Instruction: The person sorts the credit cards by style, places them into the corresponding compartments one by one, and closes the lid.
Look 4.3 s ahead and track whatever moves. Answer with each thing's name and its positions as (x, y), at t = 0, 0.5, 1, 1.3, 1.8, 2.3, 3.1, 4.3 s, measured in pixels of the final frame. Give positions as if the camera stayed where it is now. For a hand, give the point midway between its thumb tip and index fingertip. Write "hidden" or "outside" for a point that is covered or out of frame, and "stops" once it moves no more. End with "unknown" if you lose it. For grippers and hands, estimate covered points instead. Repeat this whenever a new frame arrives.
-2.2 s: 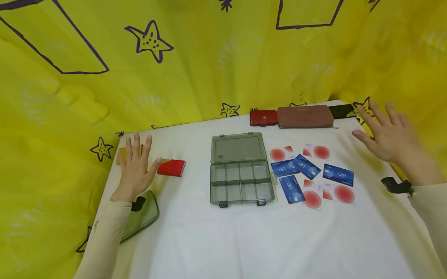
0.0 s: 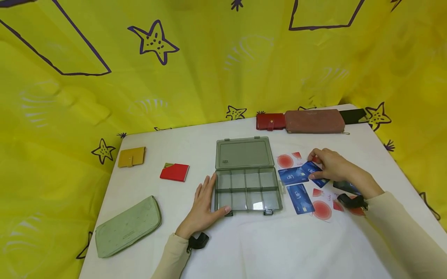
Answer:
blue VIP card: (315, 174) (318, 177) (317, 178) (323, 172) (321, 164) (293, 165) (262, 176) (234, 201)
right hand: (313, 169) (315, 172) (314, 172) (318, 164) (321, 149) (305, 155) (273, 179) (274, 175)

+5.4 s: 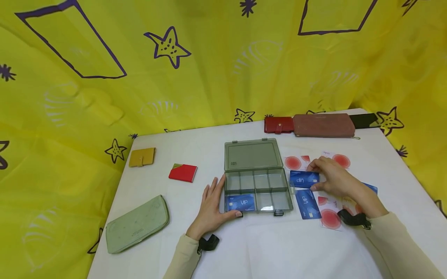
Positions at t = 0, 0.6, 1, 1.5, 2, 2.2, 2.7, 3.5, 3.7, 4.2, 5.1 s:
blue VIP card: (305, 179) (289, 167) (251, 190) (241, 202) (241, 202) (241, 202) (241, 202) (241, 202) (241, 202) (241, 202) hidden
blue VIP card: (307, 205) (307, 205) (307, 205) (307, 205) (307, 204) (307, 205) (307, 205) (309, 169) (298, 166) (261, 187) (241, 202)
right hand: (313, 181) (300, 167) (262, 192) (251, 198) (298, 188) (300, 195) (302, 193) (320, 165) (310, 166) (272, 189) (275, 186)

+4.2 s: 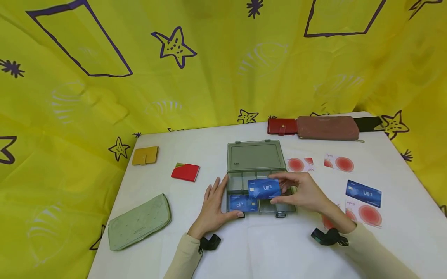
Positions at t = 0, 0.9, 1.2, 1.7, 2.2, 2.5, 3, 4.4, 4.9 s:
blue VIP card: (264, 188) (244, 203) (244, 203) (244, 203) (244, 203) (244, 203) (244, 203) hidden hidden
blue VIP card: (364, 193) (364, 193) (363, 193) (363, 193) (368, 195) (365, 181) (316, 169) (243, 203) (243, 203)
right hand: (275, 190) (277, 187) (327, 177) (355, 186) (361, 184) (371, 169) (326, 166) (268, 186) (316, 159)

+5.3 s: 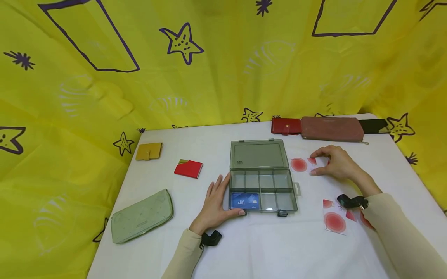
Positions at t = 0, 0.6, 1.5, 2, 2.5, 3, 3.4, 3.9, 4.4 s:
white card with red circle: (303, 164) (305, 164) (303, 160) (282, 193) (277, 201) stops
white card with red circle: hidden hidden hidden hidden hidden (343, 163) (342, 165) (345, 165) (328, 159)
right hand: (314, 165) (319, 163) (315, 163) (295, 195) (301, 186) (351, 164) (356, 169) (358, 165) (343, 161)

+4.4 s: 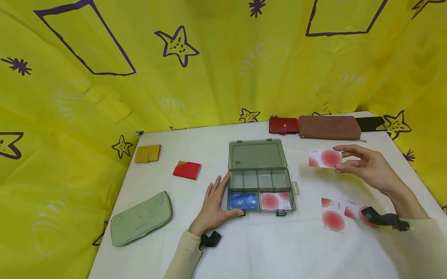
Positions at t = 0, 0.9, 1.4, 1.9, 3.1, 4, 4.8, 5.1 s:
white card with red circle: (325, 158) (275, 198) (276, 201) (276, 201) (276, 201) (276, 201) hidden hidden
white card with red circle: (333, 215) (333, 215) (333, 215) (333, 215) (330, 211) (314, 177) (279, 199) (276, 201)
right hand: (341, 159) (288, 201) (305, 186) (341, 194) (334, 208) (318, 177) (283, 202) (297, 197)

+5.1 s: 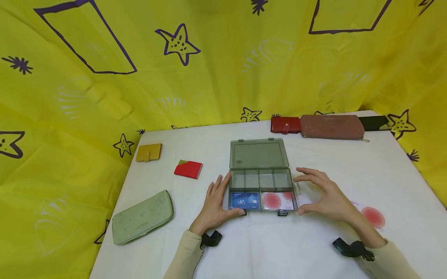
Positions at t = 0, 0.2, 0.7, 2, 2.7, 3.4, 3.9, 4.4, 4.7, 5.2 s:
white card with red circle: (368, 215) (368, 215) (368, 215) (299, 188) (276, 200) stops
translucent green compartment box with hinged lid: (261, 176) hidden hidden (261, 176) (261, 175) (261, 174) (263, 187) stops
right hand: (299, 197) (332, 192) (379, 218) (312, 191) (289, 188) (295, 171) (294, 175) (286, 182) (288, 195) (285, 194)

